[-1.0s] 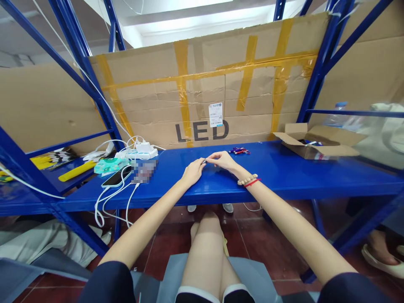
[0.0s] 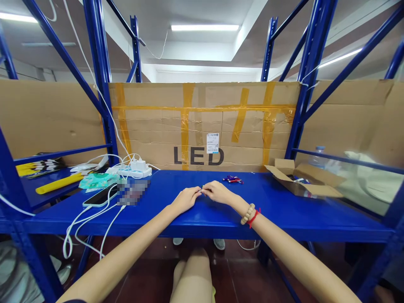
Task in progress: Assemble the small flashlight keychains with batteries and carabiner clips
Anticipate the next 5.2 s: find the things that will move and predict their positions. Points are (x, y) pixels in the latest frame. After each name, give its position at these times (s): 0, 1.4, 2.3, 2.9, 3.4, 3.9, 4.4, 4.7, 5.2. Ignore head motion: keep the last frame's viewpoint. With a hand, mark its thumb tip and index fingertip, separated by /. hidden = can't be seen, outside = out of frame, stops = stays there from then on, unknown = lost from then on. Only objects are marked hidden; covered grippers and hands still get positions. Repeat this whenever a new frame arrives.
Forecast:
right hand: (201, 190)/(207, 196) (207, 191)/(207, 192) (204, 191)/(206, 192) (204, 193)/(206, 193) (206, 198)/(208, 194) (207, 192)/(209, 195) (197, 191)/(206, 196) (199, 191)/(207, 196) (202, 189)/(202, 187)

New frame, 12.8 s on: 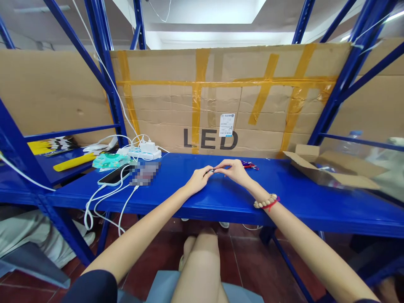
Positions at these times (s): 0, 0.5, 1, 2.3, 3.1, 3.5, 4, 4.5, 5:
left hand: (213, 171)/(216, 172) (215, 175)/(217, 178) (215, 176)/(220, 175) (215, 178)/(215, 183) (215, 178)/(214, 179) (214, 178)/(214, 179) (214, 175)/(216, 175) (215, 177)/(216, 180) (213, 176)/(215, 179)
right hand: (214, 169)/(214, 169) (214, 176)/(216, 176) (215, 178)/(216, 178) (217, 174)/(216, 179) (218, 173)/(217, 176) (217, 175)/(217, 177) (217, 172)/(217, 174) (217, 175)/(218, 176) (215, 175)/(217, 176)

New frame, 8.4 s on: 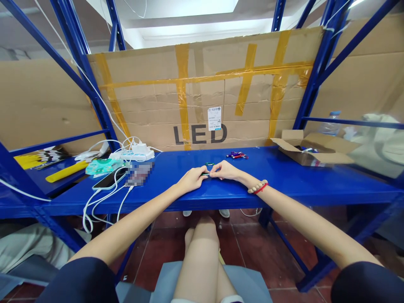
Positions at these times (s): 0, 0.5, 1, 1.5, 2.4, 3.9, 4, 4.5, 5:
green mini flashlight: (206, 174) (205, 172) (205, 171) (208, 171) (203, 167) (212, 167) (212, 167) (212, 165) (208, 163)
left hand: (207, 176)/(208, 177) (207, 174)/(209, 173) (208, 173)/(209, 170) (209, 173)/(210, 176) (203, 169)/(206, 167) (212, 168)/(214, 172) (212, 169)/(214, 174) (211, 164)/(214, 167) (209, 165)/(213, 166)
right hand: (208, 175)/(210, 177) (208, 174)/(210, 177) (209, 171)/(211, 175) (209, 173)/(211, 175) (203, 163)/(210, 172) (213, 164)/(216, 166) (213, 165)/(216, 167) (211, 164)/(214, 168) (215, 162)/(213, 161)

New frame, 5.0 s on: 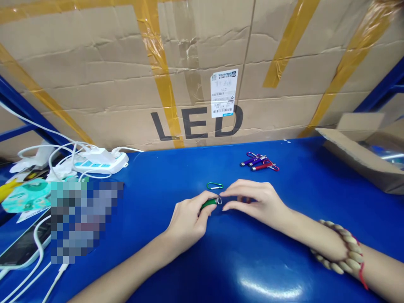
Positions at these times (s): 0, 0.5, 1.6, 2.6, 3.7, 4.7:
green mini flashlight: (210, 203) (214, 208) (214, 215) (215, 209) (219, 219) (219, 214)
left hand: (212, 204)/(219, 202) (215, 210)/(224, 212) (216, 217)/(220, 216) (215, 210)/(221, 210) (217, 219)/(216, 226) (220, 215)/(222, 219)
right hand: (225, 208)/(220, 200) (221, 212)/(223, 211) (218, 215)/(225, 217) (225, 215)/(223, 212) (218, 217)/(224, 222) (220, 217)/(225, 216)

